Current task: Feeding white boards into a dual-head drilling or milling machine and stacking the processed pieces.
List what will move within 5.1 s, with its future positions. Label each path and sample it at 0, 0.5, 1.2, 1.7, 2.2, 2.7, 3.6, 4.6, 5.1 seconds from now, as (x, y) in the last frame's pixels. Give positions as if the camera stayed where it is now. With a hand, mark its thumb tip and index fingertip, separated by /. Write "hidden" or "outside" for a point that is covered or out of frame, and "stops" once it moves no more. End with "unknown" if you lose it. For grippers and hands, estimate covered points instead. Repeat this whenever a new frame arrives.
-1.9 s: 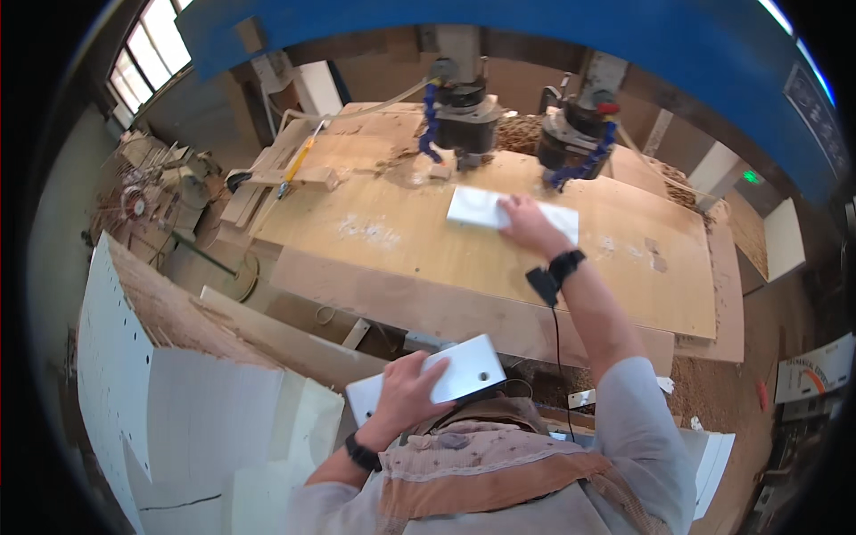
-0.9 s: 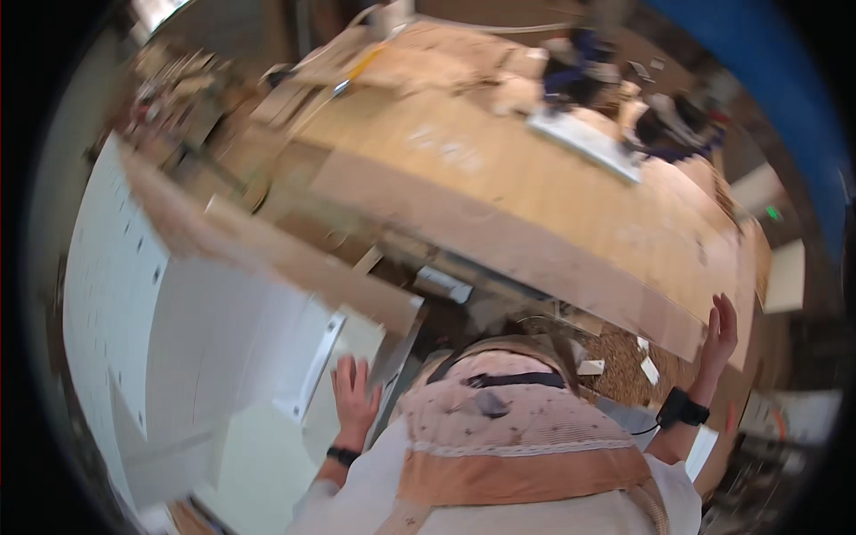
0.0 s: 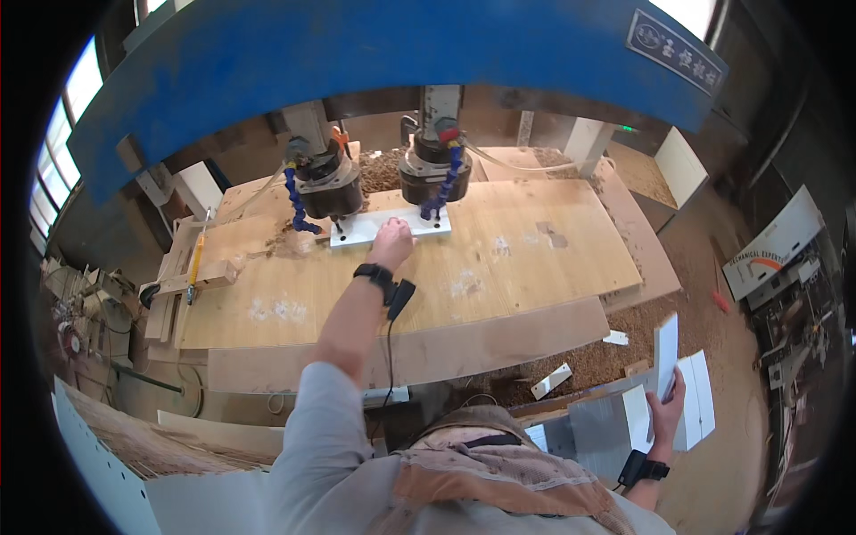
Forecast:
white rectangular board: (391, 226) (398, 362) (283, 513) (277, 500) hidden hidden hidden hidden hidden
white rectangular board: (665, 372) (421, 264) (395, 221) (395, 221) (395, 221) (407, 295) (283, 509) hidden hidden
white rectangular board: (637, 415) (637, 415) (637, 415) (637, 415) (646, 415) (565, 305) (396, 221) (396, 221) (405, 273)
white rectangular board: hidden hidden hidden hidden hidden hidden hidden (638, 416) (563, 293)
left hand: (411, 242)/(398, 224) (432, 379)/(418, 333) (306, 509)/(276, 500) (319, 420)/(299, 400) (416, 261)/(405, 246) (433, 313)/(414, 273) (311, 520)/(279, 514) (412, 293)/(407, 274) (435, 290)/(417, 254)
right hand: (645, 398)/(673, 368) (428, 289)/(418, 257) (396, 261)/(381, 235) (645, 401)/(665, 384) (629, 445)/(658, 427) (566, 342)/(577, 296) (384, 259)/(367, 230) (624, 445)/(653, 424) (559, 337)/(574, 282)

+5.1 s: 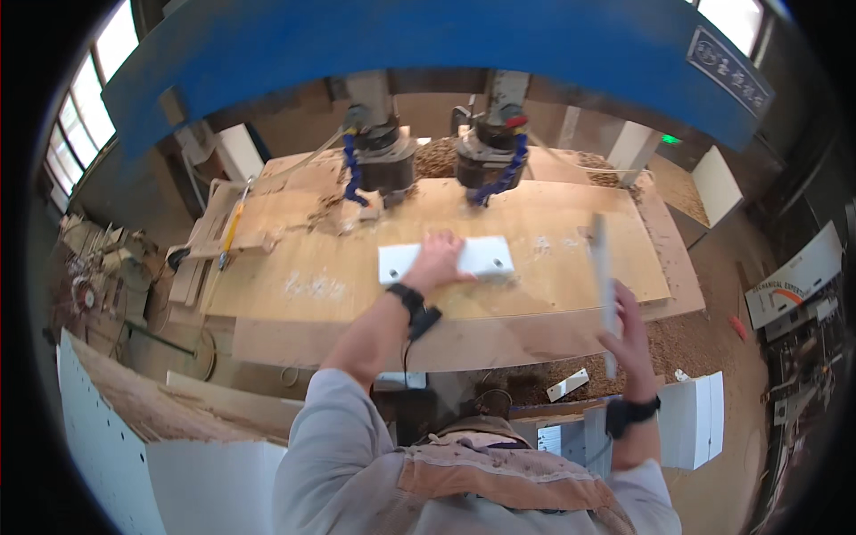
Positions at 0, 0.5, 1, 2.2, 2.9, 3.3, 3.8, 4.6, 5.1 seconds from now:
white rectangular board: (445, 261) (353, 461) (291, 491) hidden (288, 497) hidden hidden hidden hidden
white rectangular board: (605, 294) (434, 212) (429, 222) (430, 216) (382, 430) (291, 483) (286, 492) stops
white rectangular board: hidden hidden hidden (673, 339) (442, 224) (429, 211) (432, 212) (435, 212) (407, 400)
white rectangular board: hidden hidden hidden hidden hidden hidden (643, 416) (680, 388) (457, 251)
left hand: (474, 281)/(459, 243) (383, 475)/(354, 444) (307, 492)/(281, 485) (452, 234)/(443, 216) (409, 450)/(392, 413) (316, 499)/(284, 487) (320, 428)/(295, 406) (460, 225)/(441, 201) (433, 419)/(424, 374)
right hand: (594, 337)/(613, 286) (449, 223)/(435, 208) (479, 269)/(468, 245) (644, 378)/(678, 336) (449, 236)/(434, 217) (440, 226)/(425, 199) (668, 362)/(681, 351) (657, 408)/(691, 382) (458, 268)/(447, 239)

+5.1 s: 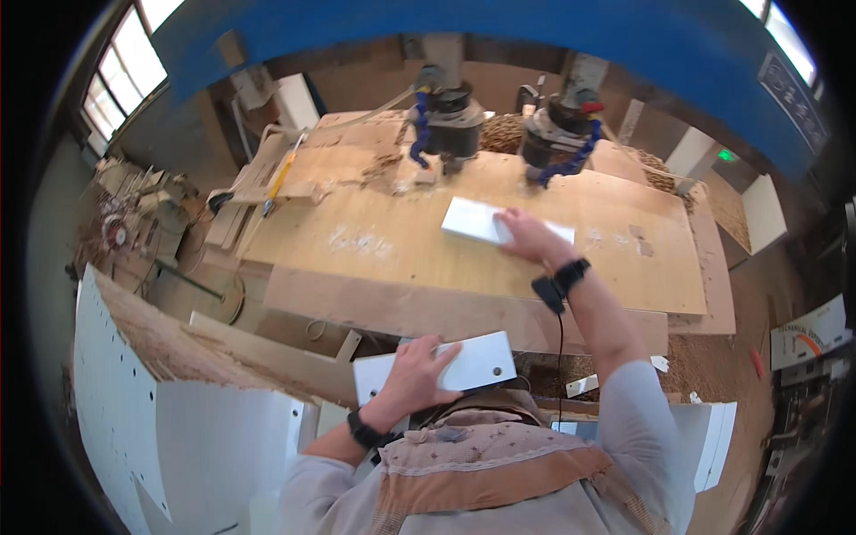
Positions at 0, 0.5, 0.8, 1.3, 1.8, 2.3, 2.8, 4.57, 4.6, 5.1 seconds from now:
white rectangular board: (435, 370) (299, 447) (291, 447) (289, 440) (289, 440) (289, 440) (289, 440) hidden hidden hidden
white rectangular board: (508, 227) (500, 180) (492, 184) (492, 184) (492, 184) (481, 343) (324, 450) (286, 418) stops
white rectangular board: hidden hidden hidden (648, 441) (671, 435) (541, 251) (499, 175) (491, 288) (484, 305) (327, 444)
white rectangular board: hidden hidden hidden hidden hidden hidden hidden (585, 276) (565, 265) (484, 188)
left hand: (456, 393)/(456, 346) (327, 463)/(294, 441) (306, 448)/(286, 437) (436, 405)/(445, 387) (507, 210)/(499, 190) (494, 366)/(501, 316) (351, 469)/(318, 442) (502, 299)/(501, 252) (497, 321)/(498, 272) (356, 462)/(323, 429)
right hand: (507, 244)/(500, 213) (492, 195)/(484, 168) (558, 262)/(552, 239) (652, 446)/(670, 444) (654, 445)/(677, 443) (536, 277)/(545, 238) (491, 189)/(491, 163) (580, 316)/(602, 264) (557, 298)/(571, 249) (485, 194)/(487, 168)

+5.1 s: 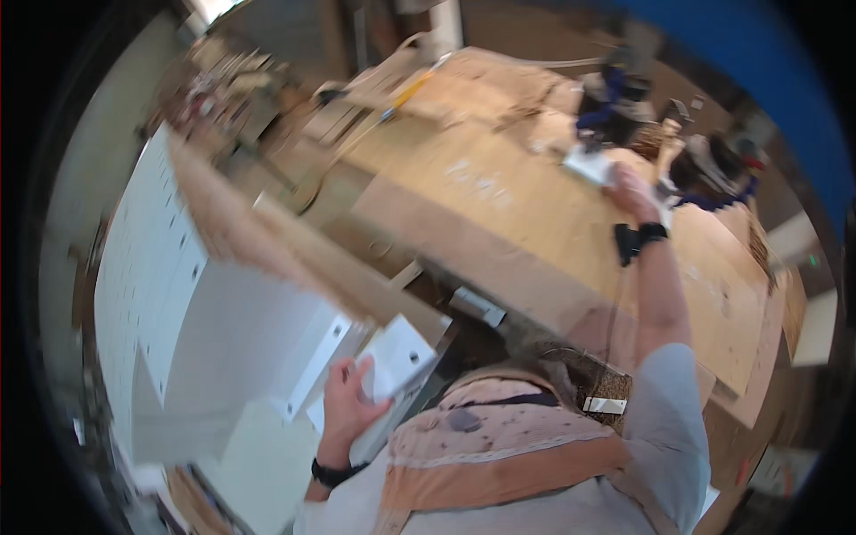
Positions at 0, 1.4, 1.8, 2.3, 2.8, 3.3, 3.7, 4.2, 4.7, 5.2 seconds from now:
white rectangular board: (373, 374) hidden (333, 354) (333, 354) hidden hidden hidden hidden hidden hidden
white rectangular board: (615, 185) (621, 180) (584, 278) (382, 370) (313, 358) (315, 354) (316, 351) (319, 347) (319, 347) hidden
white rectangular board: hidden (660, 490) (668, 307) (616, 184) (630, 185) (630, 185) (630, 185) (577, 312) (345, 367) (319, 362)
white rectangular board: hidden hidden hidden hidden hidden (626, 480) (649, 490) (645, 268) (620, 179) (631, 184)
left hand: (388, 399)/(371, 356) (634, 212)/(632, 191) (592, 308)/(607, 262) (399, 394)/(389, 349) (327, 365)/(306, 339) (534, 305)/(549, 274) (631, 209)/(633, 187) (570, 337)/(599, 297) (357, 393)/(337, 357) (342, 356)/(323, 328)
right hand: (612, 190)/(622, 166) (639, 490)/(668, 496) (651, 339)/(684, 305) (613, 189)/(619, 169) (687, 293)/(693, 278) (606, 489)/(630, 498) (626, 492)/(652, 502) (635, 295)/(661, 262) (618, 191)/(623, 168) (719, 352)/(723, 341)

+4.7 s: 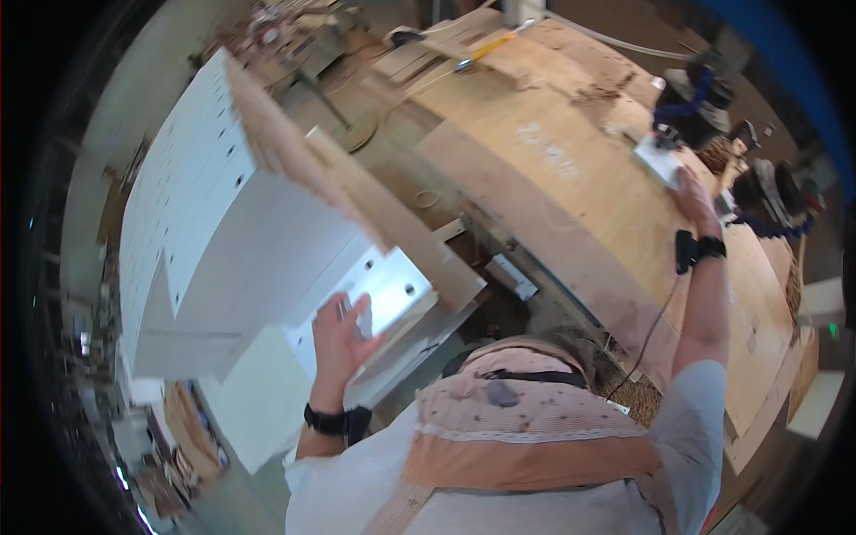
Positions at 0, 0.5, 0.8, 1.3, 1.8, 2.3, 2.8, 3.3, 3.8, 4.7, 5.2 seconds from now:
white rectangular board: (374, 308) (349, 297) (349, 297) (349, 297) (349, 297) (349, 297) hidden hidden hidden hidden hidden
white rectangular board: (675, 179) (686, 186) (686, 186) (686, 186) (626, 294) (393, 324) (336, 290) (329, 296) (329, 296) (329, 296) hidden
white rectangular board: hidden hidden (615, 488) (617, 501) (699, 297) (669, 181) (686, 188) (686, 188) (679, 182) (430, 320) (324, 297)
white rectangular board: hidden hidden hidden hidden hidden hidden hidden (607, 481) (663, 510) (676, 185) (685, 188)
left hand: (379, 338)/(366, 297) (370, 298)/(357, 266) (511, 272)/(523, 234) (677, 228)/(678, 210) (619, 319)/(644, 278) (398, 357)/(391, 312) (350, 310)/(329, 282) (488, 315)/(491, 303) (683, 216)/(682, 201) (444, 349)/(454, 299) (347, 302)/(331, 272)
right hand: (671, 191)/(680, 169) (735, 377)/(741, 367) (618, 480)/(630, 492) (601, 495)/(622, 511) (679, 326)/(716, 295) (662, 187)/(672, 170) (716, 317)/(723, 303) (581, 488)/(602, 498) (641, 504)/(659, 519) (681, 193)/(676, 178) (711, 297)/(722, 275)

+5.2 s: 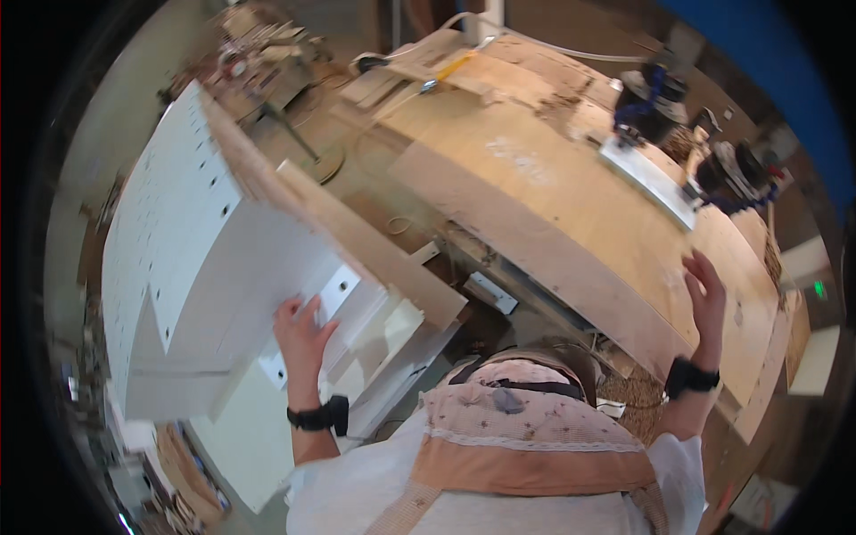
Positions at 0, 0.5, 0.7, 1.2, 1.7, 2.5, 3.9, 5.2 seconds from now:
white rectangular board: (312, 322) (339, 325) (339, 325) (339, 325) (339, 325) hidden hidden hidden
white rectangular board: (649, 185) (649, 185) (649, 185) (642, 193) (516, 326) (310, 319) (310, 319) hidden
white rectangular board: hidden (618, 472) (616, 478) (723, 450) (637, 196) (651, 181) (578, 298) (331, 334)
white rectangular board: hidden hidden hidden (648, 477) hidden hidden (667, 256) (675, 185)
left hand: (333, 328)/(315, 299) (555, 280)/(569, 242) (642, 265)/(650, 238) (651, 226)/(650, 187) (513, 357)/(533, 310) (331, 324)/(311, 288) (563, 322)/(587, 276) (477, 281)/(484, 249)
right hand: (690, 278)/(697, 255) (589, 482)/(615, 488) (587, 486)/(615, 493) (701, 447)/(734, 444) (636, 210)/(638, 186) (728, 344)/(730, 334) (648, 276)/(666, 247) (620, 466)/(635, 473)

